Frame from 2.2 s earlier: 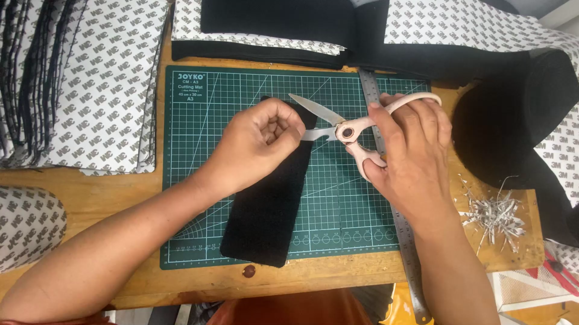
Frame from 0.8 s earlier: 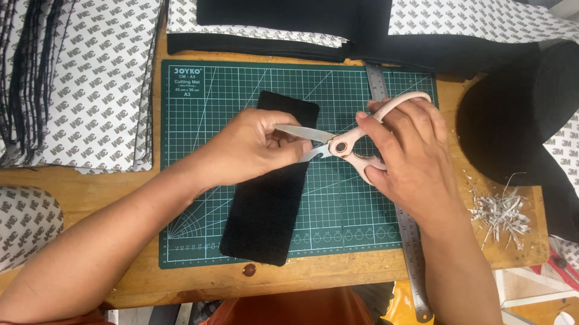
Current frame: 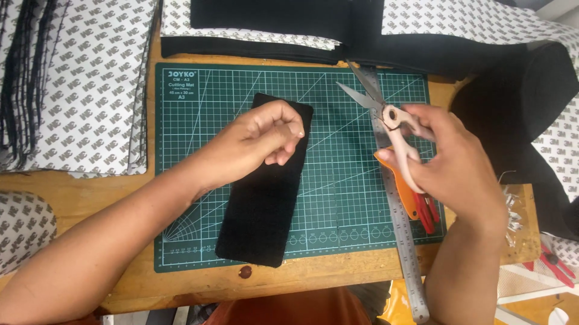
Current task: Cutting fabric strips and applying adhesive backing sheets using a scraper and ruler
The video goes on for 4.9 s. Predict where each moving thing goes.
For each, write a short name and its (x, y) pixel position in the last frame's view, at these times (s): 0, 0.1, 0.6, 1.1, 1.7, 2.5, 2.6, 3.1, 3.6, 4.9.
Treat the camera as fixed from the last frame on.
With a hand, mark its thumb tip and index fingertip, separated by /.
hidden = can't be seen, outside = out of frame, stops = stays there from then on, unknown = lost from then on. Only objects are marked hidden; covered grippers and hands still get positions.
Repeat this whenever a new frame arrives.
left hand: (295, 131)/(299, 140) (295, 131)/(301, 139) (308, 144)/(316, 151) (314, 147)/(324, 150) (323, 170)/(334, 164) (324, 173)/(335, 168) (326, 176)/(335, 171) (325, 172)/(336, 170) (327, 180)/(336, 176) (312, 166)/(320, 168)
right hand: (382, 159)/(402, 110) (396, 157)/(414, 116) (406, 144)/(425, 112) (374, 138)/(380, 122) (336, 163)/(338, 161) (335, 164)/(336, 168) (333, 167)/(334, 171) (334, 170)/(334, 161) (332, 179)/(330, 178) (339, 167)/(341, 166)

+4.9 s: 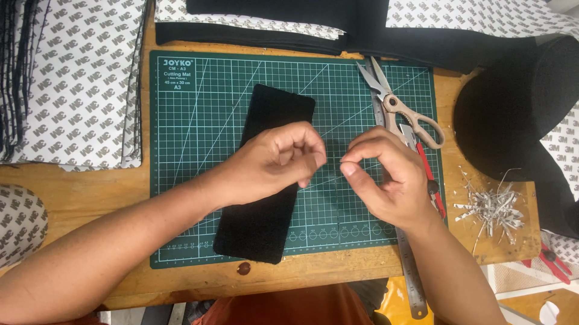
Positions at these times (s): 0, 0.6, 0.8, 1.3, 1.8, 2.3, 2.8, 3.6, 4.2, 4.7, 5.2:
black fabric strip with white 3M backing: (265, 174) (265, 174) (265, 174) (265, 174) (265, 174) (265, 174) (265, 174) (265, 174) (265, 174) (272, 187) (290, 200)
left hand: (315, 160)/(323, 163) (318, 172)/(315, 192) (331, 197)/(307, 208) (347, 272)/(340, 272) outside/(331, 321) outside/(338, 320) outside outside (226, 286)/(239, 259) (251, 285)/(265, 244) (271, 261)/(275, 252)
right hand: (344, 162)/(345, 161) (395, 158)/(380, 172) (421, 151)/(412, 169) (497, 202)/(491, 218) (500, 204)/(506, 215) (476, 196)/(470, 211) (345, 163)/(347, 149) (318, 177)/(320, 166) (301, 206)/(296, 188) (305, 196)/(299, 171) (313, 205)/(318, 191)

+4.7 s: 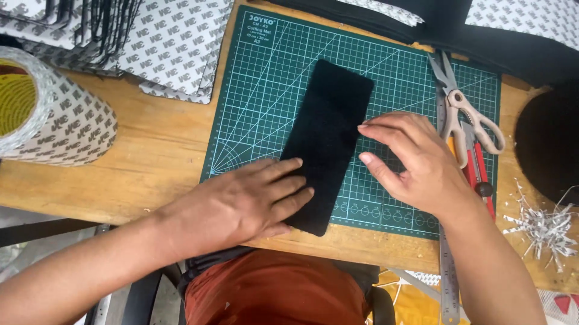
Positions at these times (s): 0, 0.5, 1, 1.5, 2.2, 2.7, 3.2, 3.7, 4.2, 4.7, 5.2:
black fabric strip with white 3M backing: (326, 146) (364, 135) (335, 122) (312, 165) (322, 161) (320, 159) (316, 170) stops
orange plastic scraper: (451, 147) (451, 147) (451, 147) (451, 147) (451, 147) (451, 147) (451, 147) (446, 164) (452, 165) (458, 155) (389, 126)
left hand: (291, 231)/(312, 194) (356, 164)/(364, 155) (304, 18)/(304, 34) (317, 61)/(313, 83) (310, 64)/(315, 80) (308, 67)/(302, 81) (303, 74)/(301, 67) (339, 183)/(343, 145) (338, 182)/(344, 140) (337, 185)/(342, 141) (341, 187)/(346, 143)
right hand: (361, 157)/(361, 130) (369, 166)/(379, 149) (435, 196)/(410, 182) (475, 128)/(474, 134) (458, 207)/(476, 192) (456, 199)/(482, 191) (450, 197)/(465, 186) (456, 189)/(469, 180) (461, 194)/(481, 180) (481, 185)/(486, 183) (410, 159)/(405, 125)

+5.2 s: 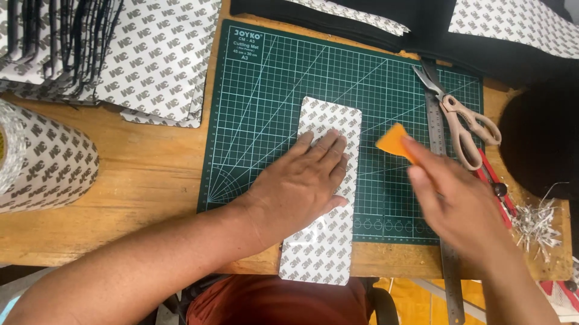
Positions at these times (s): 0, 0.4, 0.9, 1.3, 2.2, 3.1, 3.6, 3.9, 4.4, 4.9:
orange plastic scraper: (406, 153) (349, 121) (318, 111) (340, 115) (330, 112) (360, 107) (372, 182) (383, 162) (309, 112) (454, 112)
left hand: (347, 203)/(347, 157) (345, 203)/(346, 163) (346, 201)/(347, 165) (345, 201)/(348, 165) (346, 201)/(348, 165) (346, 200)/(347, 160) (348, 200)/(341, 158) (342, 195)/(335, 190) (345, 224)/(344, 205) (318, 131)/(303, 88)
right hand: (415, 173)/(405, 137) (357, 142)/(345, 113) (326, 125)/(315, 105) (348, 127)/(334, 104) (334, 129)/(325, 105) (364, 121)/(355, 97) (377, 206)/(371, 175) (387, 184)/(380, 150) (317, 129)/(302, 112) (450, 124)/(470, 121)

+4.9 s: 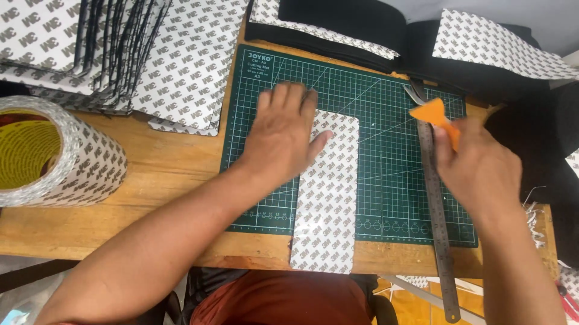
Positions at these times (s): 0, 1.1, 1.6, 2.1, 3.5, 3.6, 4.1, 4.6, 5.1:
black fabric strip with white 3M backing: (327, 190) (337, 173) (333, 163) (325, 97) (196, 55) stops
orange plastic scraper: (441, 122) (442, 137) stops
plain black fabric strip: (344, 20) (344, 20) (344, 20) (344, 20) (344, 20) (344, 20) (338, 9) (336, 15) (369, 1)
left hand: (323, 137)/(310, 100) (313, 82)/(316, 96) (304, 67)/(310, 87) (313, 92)/(319, 101) (333, 140)/(327, 144) (339, 136)/(323, 146) (340, 129)/(324, 140) (341, 129)/(326, 140) (337, 121)/(333, 126)
right hand: (438, 132)/(456, 130) (362, 160)/(355, 168) (365, 160)/(357, 168) (375, 87)/(360, 87) (255, 53)/(252, 53) (290, 38)/(287, 38) (375, 48)/(375, 17) (371, 52)/(372, 35) outside

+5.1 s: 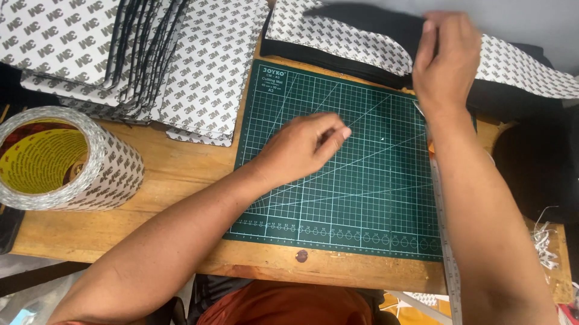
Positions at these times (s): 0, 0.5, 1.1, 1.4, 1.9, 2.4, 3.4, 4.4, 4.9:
plain black fabric strip: (380, 24) (392, 101) (364, 113) (342, 92) (348, 98) (348, 102) (349, 125) (354, 134) (352, 140)
left hand: (346, 137)/(342, 142) (324, 97)/(295, 64) (315, 93)/(316, 89) (300, 76)/(294, 68) (304, 83)/(300, 76) (298, 82)/(294, 75) (304, 103)/(295, 84) (330, 152)/(311, 140) (339, 159)/(326, 125)
right hand: (433, 24)/(429, 23) (437, 89)/(430, 82) (410, 98)/(404, 86) (418, 136)/(413, 131) (388, 145)/(387, 146) (451, 195)/(440, 168) (387, 164)/(382, 144) (391, 169)/(388, 154) (388, 164)/(386, 150)

